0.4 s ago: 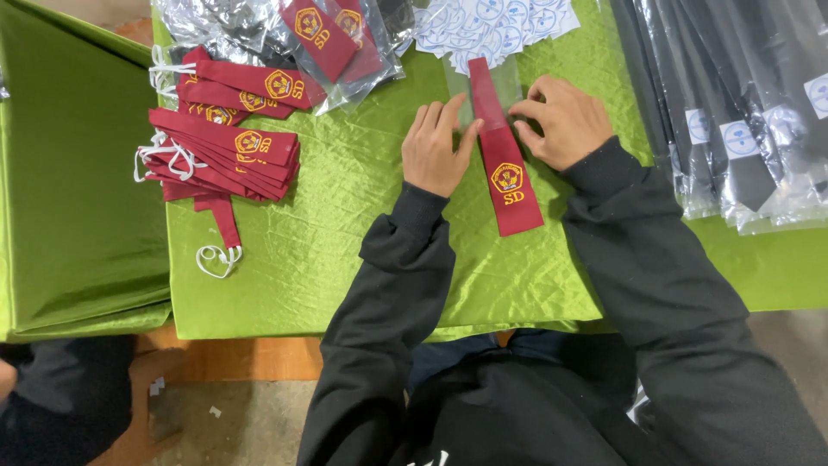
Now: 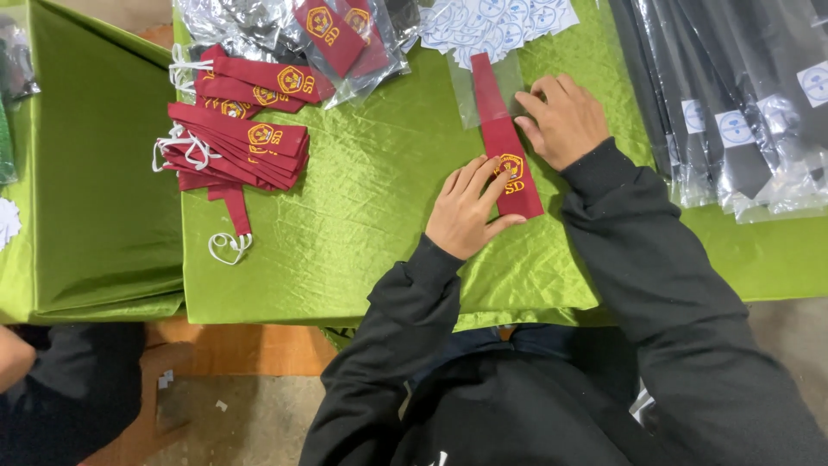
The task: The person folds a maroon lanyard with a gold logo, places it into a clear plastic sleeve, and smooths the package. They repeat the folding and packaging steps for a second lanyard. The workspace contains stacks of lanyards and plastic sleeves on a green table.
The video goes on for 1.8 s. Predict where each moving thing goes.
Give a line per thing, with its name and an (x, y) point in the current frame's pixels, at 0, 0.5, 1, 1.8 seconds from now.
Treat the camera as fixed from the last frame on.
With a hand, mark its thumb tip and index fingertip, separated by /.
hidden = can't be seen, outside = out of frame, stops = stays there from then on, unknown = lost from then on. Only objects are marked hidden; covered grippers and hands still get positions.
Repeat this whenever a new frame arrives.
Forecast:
clear plastic sleeve: (488, 89) (491, 89) (502, 102) (502, 104)
left hand: (524, 215)/(507, 172) (526, 219)/(509, 177) (521, 213)/(505, 173) (506, 190)/(486, 152)
right hand: (520, 118)/(524, 99) (533, 102)/(532, 109) (552, 132)/(533, 130) (540, 151)/(533, 149)

